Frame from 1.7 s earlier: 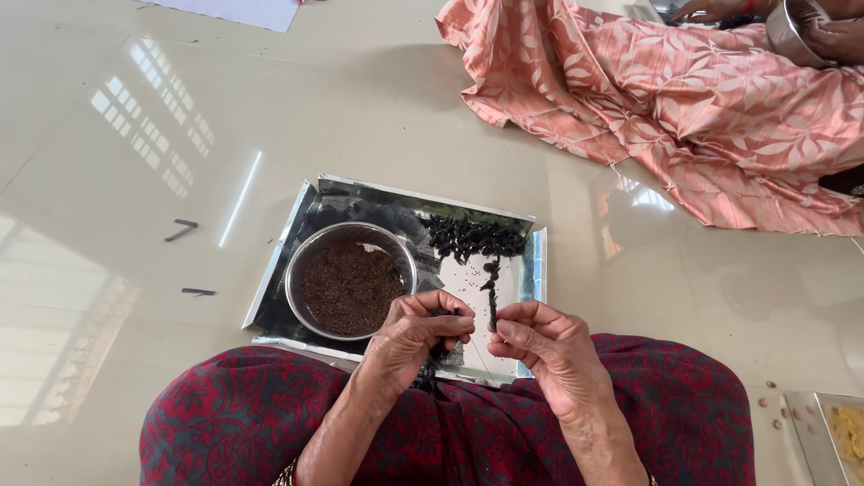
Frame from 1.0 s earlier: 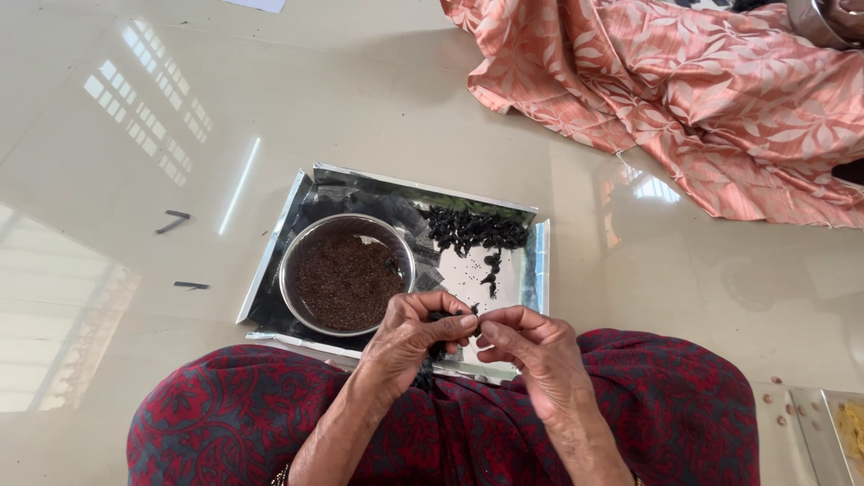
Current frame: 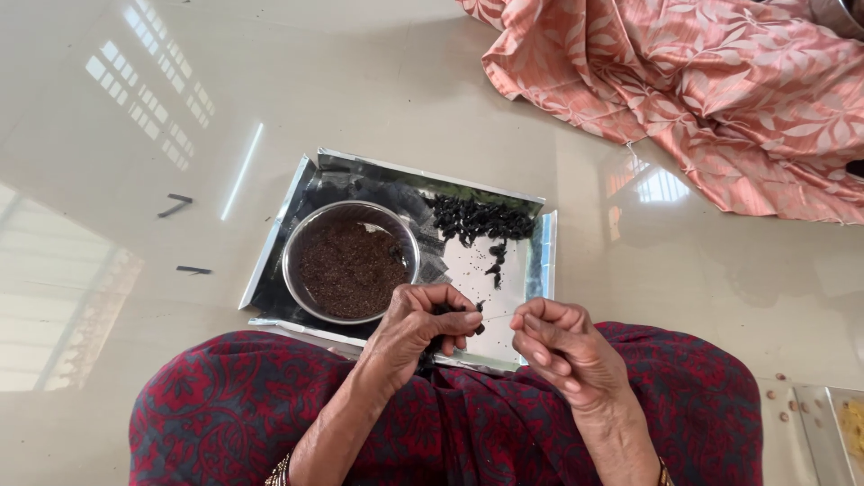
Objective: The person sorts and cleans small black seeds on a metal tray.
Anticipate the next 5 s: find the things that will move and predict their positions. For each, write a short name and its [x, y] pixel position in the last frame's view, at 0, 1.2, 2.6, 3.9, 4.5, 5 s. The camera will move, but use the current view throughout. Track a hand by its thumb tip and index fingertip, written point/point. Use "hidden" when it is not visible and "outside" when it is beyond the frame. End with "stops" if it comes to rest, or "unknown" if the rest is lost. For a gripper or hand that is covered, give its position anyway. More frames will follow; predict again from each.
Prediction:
left hand: [475, 314]/[472, 317] [482, 333]/[477, 335] [479, 341]/[482, 338] [465, 327]/[463, 321] [478, 342]/[477, 336] [472, 327]/[467, 323]
right hand: [534, 318]/[521, 326] [531, 323]/[522, 331] [538, 365]/[486, 331] [476, 376]/[464, 345] [514, 309]/[504, 322] [611, 311]/[588, 287]

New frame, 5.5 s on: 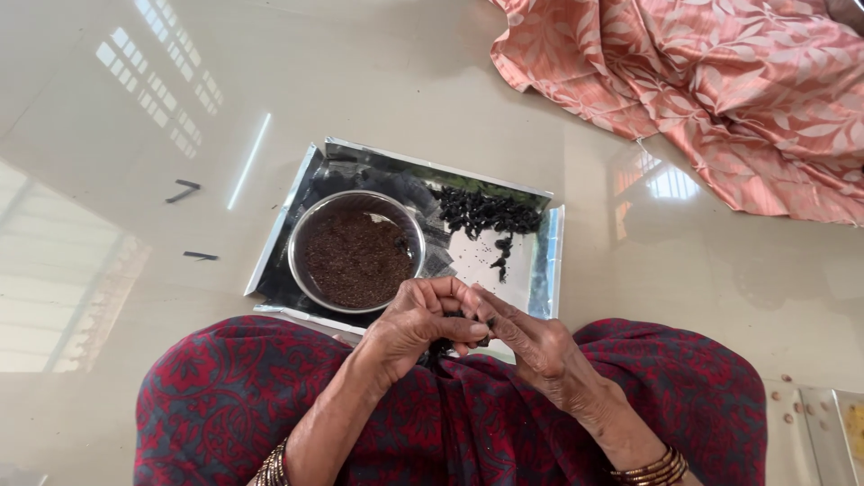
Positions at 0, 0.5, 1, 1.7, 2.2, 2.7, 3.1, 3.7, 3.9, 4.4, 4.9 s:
string of tied black bundles: [436, 351] [442, 347] [429, 340] [450, 352] [435, 346] [444, 339] [444, 340] [453, 346] [454, 344] stops
small black seed bundle: [484, 316] [482, 313] [462, 297] [487, 328] hidden hidden hidden hidden hidden hidden hidden
small black seed bundle: [498, 262] [498, 262] [498, 262] [498, 262] [498, 262] [500, 275] [502, 288] [504, 309] [502, 311] [502, 312] [500, 324]
left hand: [481, 327]/[477, 310] [475, 314]/[476, 311] [455, 291]/[455, 284] [486, 328]/[485, 326] [476, 314]/[471, 317] [488, 311]/[480, 309] [493, 309]/[491, 310] [493, 316]/[494, 307] [495, 313]/[495, 307] [495, 310]/[490, 313] [499, 316]/[493, 317]
right hand: [524, 344]/[473, 299] [535, 361]/[488, 331] [643, 317]/[655, 282] [579, 302]/[574, 301] [756, 314]/[713, 309] [509, 266]/[502, 261] [515, 255]/[517, 256] [520, 317]/[517, 307] [518, 320]/[513, 308] [499, 321]/[511, 304] [515, 324]/[509, 316]

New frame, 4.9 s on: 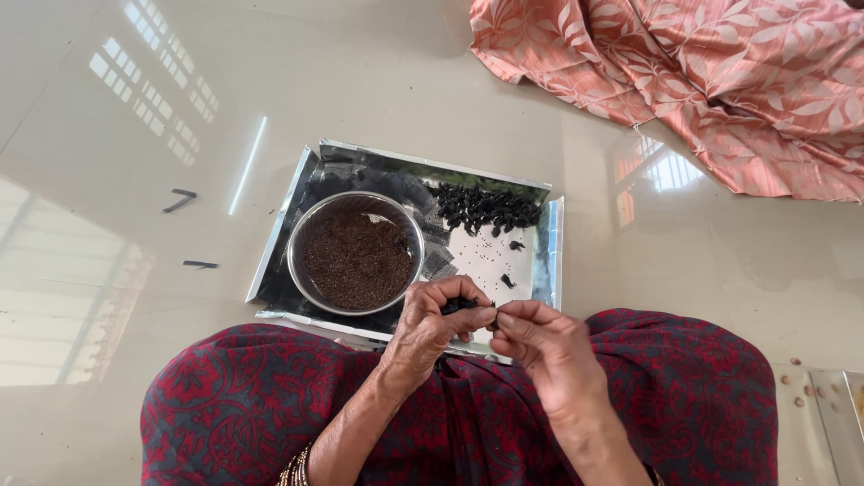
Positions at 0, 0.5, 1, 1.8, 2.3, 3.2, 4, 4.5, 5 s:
string of tied black bundles: [447, 337] [443, 339] [441, 348] [437, 338] [436, 335] [450, 347] [439, 354] [441, 357] [448, 353]
small black seed bundle: [493, 321] [484, 302] [489, 301] [475, 300] [479, 302] [497, 333] [492, 326] stops
left hand: [491, 314]/[486, 315] [481, 299]/[474, 307] [487, 298]/[486, 298] [472, 290]/[470, 296] [472, 294]/[470, 296] [500, 323]/[499, 324] [488, 332]/[483, 322] [485, 344]/[494, 331] [479, 318]/[484, 314]
right hand: [509, 320]/[503, 313] [492, 315]/[493, 299] [501, 309]/[496, 304] [524, 317]/[512, 325] [484, 358]/[463, 356] [558, 336]/[547, 329] [531, 341]/[496, 301] [546, 353]/[482, 316] [523, 366]/[514, 329]

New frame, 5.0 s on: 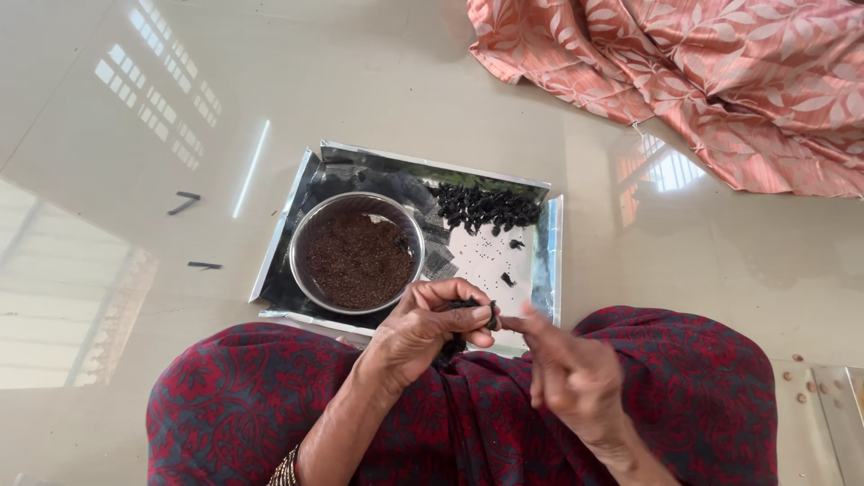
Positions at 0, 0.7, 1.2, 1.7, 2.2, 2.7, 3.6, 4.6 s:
string of tied black bundles: [451, 346] [432, 342] [429, 334] [437, 346] [443, 349] [426, 342] [434, 339] [443, 335]
small black seed bundle: [493, 317] [470, 301] [471, 298] hidden hidden hidden hidden hidden
left hand: [481, 310]/[487, 307] [462, 297]/[463, 296] [462, 294]/[461, 288] [477, 321]/[471, 306] [479, 321]/[484, 314] [455, 289]/[456, 291] [470, 298]/[472, 305] [483, 309]/[482, 301]
right hand: [526, 359]/[517, 321] [727, 286]/[760, 276] [540, 320]/[521, 312] [511, 337]/[481, 298] [509, 339]/[485, 307] [626, 297]/[638, 296] unknown

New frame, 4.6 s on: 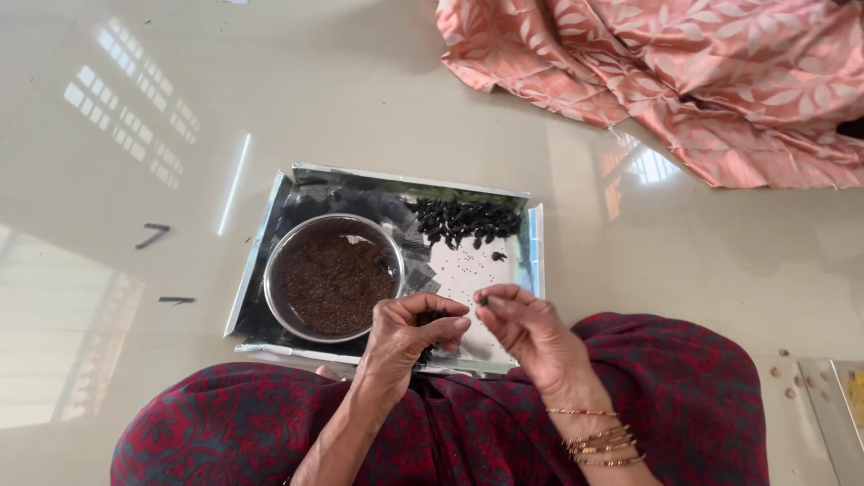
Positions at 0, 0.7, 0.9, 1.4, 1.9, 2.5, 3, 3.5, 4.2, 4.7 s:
string of tied black bundles: [424, 354] [420, 361] [420, 359] [422, 368] [423, 362] [420, 363] [414, 365] [406, 359] [388, 358] [384, 351]
small black seed bundle: [483, 300] [464, 324] [463, 324] [467, 318] [462, 324] [465, 323] [453, 324] [435, 318] [434, 323] [412, 293]
left hand: [463, 325]/[462, 316] [456, 318]/[455, 319] [454, 314]/[453, 319] [464, 328]/[464, 314] [459, 320]/[457, 323] [460, 323]/[453, 330] [452, 320]/[446, 326] [429, 312]/[424, 313] [430, 316]/[424, 317] [403, 288]/[400, 292]
right hand: [500, 302]/[492, 292] [489, 319]/[475, 315] [473, 339]/[474, 315] [482, 325]/[479, 318] [463, 339]/[469, 318] [477, 326]/[466, 334] [474, 352]/[469, 352] [457, 316]/[447, 296] [503, 298]/[495, 314] [514, 296]/[503, 316]

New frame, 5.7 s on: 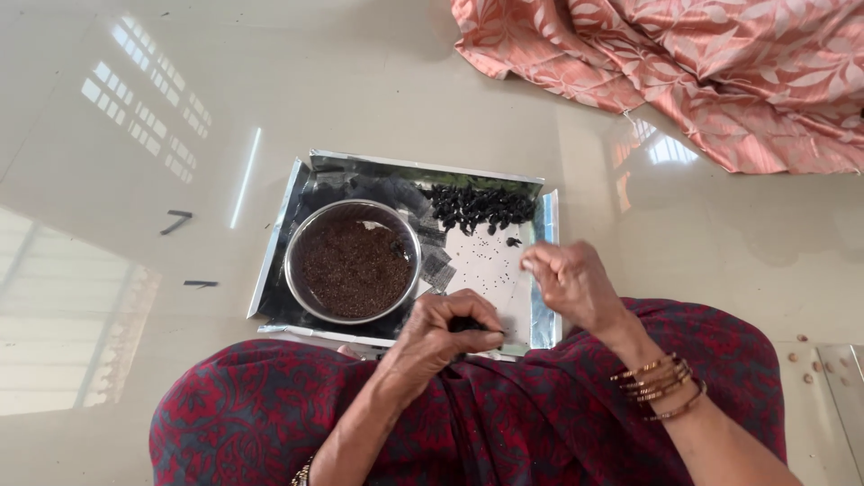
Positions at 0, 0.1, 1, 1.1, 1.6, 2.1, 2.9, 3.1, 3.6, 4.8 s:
string of tied black bundles: [459, 328] [462, 331] [441, 357] [444, 357] [440, 351] [436, 359] [448, 362] [445, 351] [434, 348] [424, 348]
small black seed bundle: [501, 339] hidden hidden hidden [481, 328] hidden hidden hidden hidden hidden
left hand: [500, 347]/[500, 337] [499, 351]/[498, 343] [477, 332]/[475, 332] [476, 331]/[475, 331] [478, 328]/[475, 327] [472, 335]/[464, 322] [480, 348]/[485, 340] [472, 323]/[478, 316] [464, 309]/[467, 305] [465, 316]/[462, 312]
right hand: [527, 264]/[525, 270] [525, 256]/[524, 262] [712, 307]/[702, 279] [542, 342]/[529, 320] [539, 301]/[519, 270] [525, 358]/[474, 310] [521, 350]/[477, 315] [526, 354]/[491, 327] [640, 263]/[638, 245] [735, 299]/[721, 262]

